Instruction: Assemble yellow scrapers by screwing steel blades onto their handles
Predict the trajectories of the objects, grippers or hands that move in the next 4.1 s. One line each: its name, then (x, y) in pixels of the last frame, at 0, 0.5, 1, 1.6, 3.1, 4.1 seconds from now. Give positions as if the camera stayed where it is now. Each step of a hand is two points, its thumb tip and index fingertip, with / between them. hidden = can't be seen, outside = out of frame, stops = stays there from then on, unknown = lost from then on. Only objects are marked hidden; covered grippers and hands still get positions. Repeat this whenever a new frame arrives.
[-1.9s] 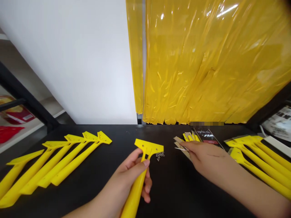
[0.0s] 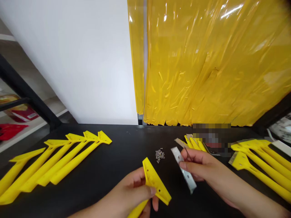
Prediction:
yellow scraper handle: (145, 200) (158, 204) (160, 204) (157, 200) (158, 199) (157, 204)
small screwdriver: (188, 156) (186, 168) (183, 169) (178, 173) (171, 193) (173, 198)
steel blade: (184, 170) (177, 188) (174, 188) (168, 182) (165, 192) (166, 196)
left hand: (160, 187)/(160, 184) outside/(193, 208) outside/(188, 212) (174, 216)/(175, 209) (173, 206)/(175, 216) (170, 201)/(168, 216)
right hand: (178, 163)/(184, 168) (175, 178)/(177, 185) (172, 178)/(175, 188) (170, 185)/(170, 189) (164, 205)/(173, 213) (164, 207)/(172, 216)

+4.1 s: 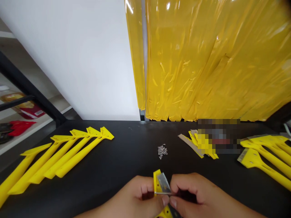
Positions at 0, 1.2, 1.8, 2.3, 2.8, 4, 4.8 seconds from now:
yellow scraper handle: (159, 200) (150, 205) (145, 200) (150, 204) (155, 205) (139, 198) (142, 203)
small screwdriver: (175, 194) (174, 190) (176, 193) (177, 194) hidden (203, 144) (203, 140)
steel blade: (168, 193) (163, 182) (160, 177) (161, 178) (162, 181) (155, 173) (160, 182)
left hand: (173, 198)/(170, 212) (163, 175)/(165, 201) (157, 168)/(163, 192) (161, 173)/(166, 199) (165, 182)/(167, 199) (157, 168)/(156, 189) (163, 175)/(161, 199)
right hand: (165, 204)/(174, 213) (164, 199)/(174, 212) (168, 202)/(164, 208) (163, 205)/(173, 216) unknown

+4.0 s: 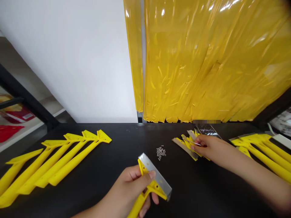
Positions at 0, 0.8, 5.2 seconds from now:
yellow scraper handle: (141, 201) (144, 206) hidden
steel blade: (156, 174) (161, 183) (160, 176)
yellow blade clamp plate: (200, 144) (198, 139) (159, 186)
left hand: (158, 170)/(157, 190) (163, 176)/(162, 200) unknown
right hand: (192, 146)/(198, 149) (195, 145)/(201, 152) (171, 191)/(183, 200)

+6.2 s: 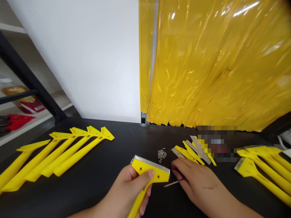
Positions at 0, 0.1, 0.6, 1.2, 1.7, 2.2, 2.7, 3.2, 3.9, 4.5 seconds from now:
yellow scraper handle: (139, 200) (138, 201) (146, 212) outside (143, 210) (143, 212) (140, 208) (141, 217) (144, 212) (140, 205)
small screwdriver: (177, 182) (177, 183) (189, 176) (193, 187) (190, 185) (191, 188) (191, 184) (188, 180) (187, 187) (180, 170)
steel blade: (151, 163) (151, 163) (157, 171) (155, 170) (155, 169) (155, 169) (151, 167) (154, 170) (155, 173) (151, 165)
yellow blade clamp plate: (151, 171) (150, 171) (156, 180) (153, 180) (153, 178) (154, 178) (149, 176) (152, 180) (153, 182) (150, 173)
left hand: (153, 168)/(148, 193) (153, 167)/(149, 193) (159, 177)/(153, 206) (157, 175)/(153, 204) (156, 175)/(151, 202) (155, 177)/(151, 205) (153, 175)/(148, 204) (158, 178)/(151, 207) (159, 179)/(155, 202) (155, 170)/(151, 193)
right hand: (180, 173)/(174, 174) (179, 173)/(175, 176) (171, 179)/(173, 186) (180, 184)/(177, 193) (178, 185)/(173, 190) (181, 191)/(176, 201) (181, 187)/(177, 198) (172, 180)/(175, 198) (171, 186)/(180, 210) (177, 170)/(171, 171)

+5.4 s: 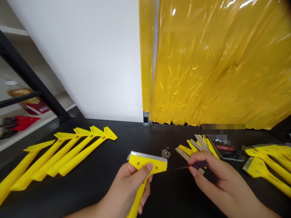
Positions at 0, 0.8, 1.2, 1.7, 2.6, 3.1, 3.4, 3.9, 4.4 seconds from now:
yellow scraper handle: (139, 195) (138, 194) (137, 195) (139, 197) (143, 203) (143, 204) (143, 204) (141, 201) (141, 202)
small screwdriver: (191, 166) (187, 165) (190, 167) (192, 169) (196, 175) stops
steel blade: (148, 156) (146, 156) (146, 155) (150, 160) (154, 167) stops
yellow blade clamp plate: (148, 163) (146, 164) (145, 163) (149, 168) (153, 174) stops
small silver screw: hidden hidden (166, 166) (164, 170) (161, 179) stops
left hand: (151, 161)/(150, 183) (150, 163)/(145, 190) (150, 162)/(146, 188) (152, 167)/(149, 191) (156, 171)/(149, 200) (156, 172)/(150, 200) (158, 172)/(150, 201) (154, 171)/(149, 198) (153, 172)/(149, 199)

